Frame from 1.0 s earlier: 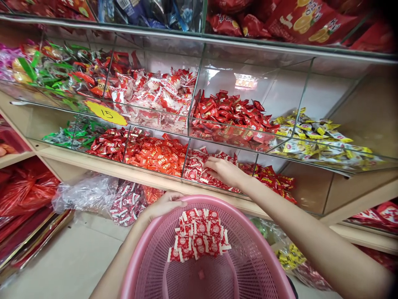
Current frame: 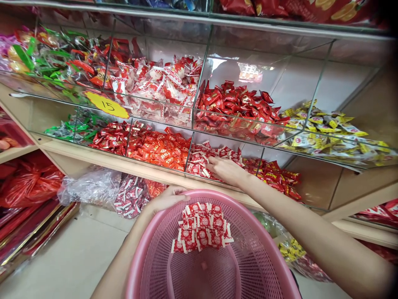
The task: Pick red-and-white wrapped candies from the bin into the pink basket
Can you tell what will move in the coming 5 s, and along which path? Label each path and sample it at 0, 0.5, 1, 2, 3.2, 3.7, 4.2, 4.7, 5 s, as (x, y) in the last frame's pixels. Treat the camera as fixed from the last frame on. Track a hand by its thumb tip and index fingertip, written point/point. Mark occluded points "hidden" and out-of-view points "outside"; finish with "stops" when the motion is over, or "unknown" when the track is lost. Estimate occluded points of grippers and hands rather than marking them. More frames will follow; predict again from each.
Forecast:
pink plastic mesh basket: (205, 256) (205, 256) (205, 258) (204, 262) stops
handful of red-and-white candies: hidden (211, 165) (195, 204) (174, 237) (173, 237) (172, 238) stops
right hand: (212, 171)/(211, 171) (211, 173)/(209, 169) (200, 210)/(197, 203) (172, 240)/(175, 238) (172, 253)/(173, 233) (174, 249)/(173, 242) (173, 247)/(172, 246) (170, 250)/(172, 235) (175, 247)/(177, 231)

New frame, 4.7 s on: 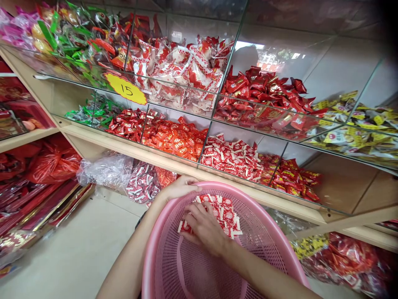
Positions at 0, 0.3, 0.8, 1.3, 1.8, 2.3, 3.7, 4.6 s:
pink plastic mesh basket: (215, 250) (215, 251) (214, 252) (215, 250) (216, 244) (215, 238) (216, 235) (217, 240)
right hand: (182, 235)/(184, 221) (186, 232)/(188, 218) (191, 245)/(187, 210) (188, 235)/(188, 207) (226, 162)/(223, 161) (217, 162)/(217, 165) (226, 164)/(223, 165) (220, 167)/(217, 165)

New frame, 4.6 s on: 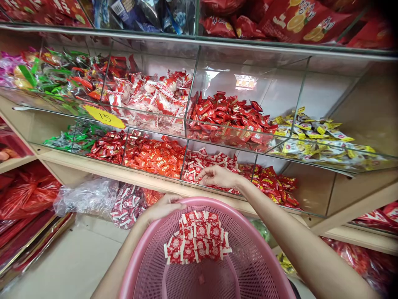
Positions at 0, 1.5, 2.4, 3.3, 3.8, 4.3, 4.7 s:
handful of red-and-white candies: (203, 176) (177, 226) (176, 237) (174, 238) hidden hidden hidden
right hand: (200, 184)/(198, 181) (177, 232)/(179, 229) (173, 238)/(177, 235) (169, 243)/(174, 233) (199, 167)/(200, 168) (188, 169)/(194, 165) (196, 163)/(200, 164)

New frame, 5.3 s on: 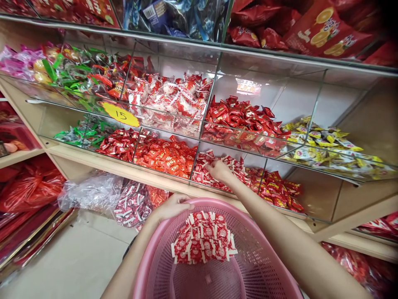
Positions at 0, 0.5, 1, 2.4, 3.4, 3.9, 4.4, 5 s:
handful of red-and-white candies: (210, 169) (209, 172) (208, 172) (186, 224) (199, 226) hidden hidden hidden
handful of red-and-white candies: hidden hidden hidden hidden hidden hidden (198, 172) (209, 175)
left hand: (194, 206)/(196, 208) (194, 206)/(196, 207) (195, 206)/(197, 207) (194, 196)/(195, 208) (195, 196)/(199, 204) stops
right hand: (207, 165)/(211, 171) (201, 171)/(210, 168) (203, 169)/(211, 172) (185, 229)/(188, 224) (201, 243)/(204, 230) (205, 212)/(210, 208) (193, 177)/(196, 172) (206, 180)/(206, 177)

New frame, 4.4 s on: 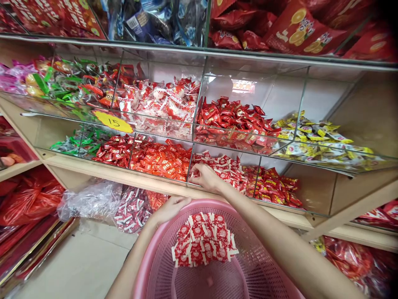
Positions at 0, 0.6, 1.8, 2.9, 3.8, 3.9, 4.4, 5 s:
handful of red-and-white candies: (195, 174) (205, 176) (200, 176) (197, 176) (203, 291) (203, 289) (205, 268) (213, 226)
right hand: (190, 180)/(192, 174) (202, 182)/(202, 178) (200, 176)/(201, 180) (194, 182)/(196, 178) (206, 298)/(200, 295) (205, 295)/(197, 288) (209, 276)/(201, 267) (217, 228)/(210, 223)

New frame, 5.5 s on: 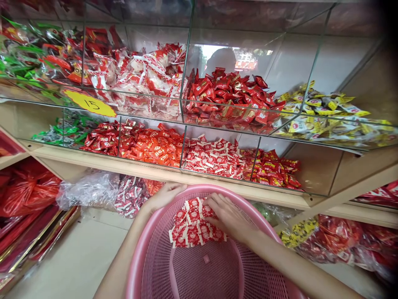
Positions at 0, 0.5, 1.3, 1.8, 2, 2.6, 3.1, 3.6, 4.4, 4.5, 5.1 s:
handful of red-and-white candies: (208, 211) (209, 211) (220, 215) (218, 214) (218, 214) hidden hidden hidden hidden hidden hidden
red-and-white wrapped candy: hidden hidden hidden hidden hidden (188, 163) (196, 156) (201, 205) (200, 203) hidden hidden
right hand: (209, 218)/(205, 208) (209, 215)/(204, 206) (229, 220)/(225, 218) (224, 218)/(222, 216) (222, 215)/(222, 212) (184, 168)/(186, 168) (196, 156)/(196, 160) (201, 206)/(202, 204) (201, 193)/(205, 198) (207, 174)/(208, 179) (212, 163)/(208, 160)

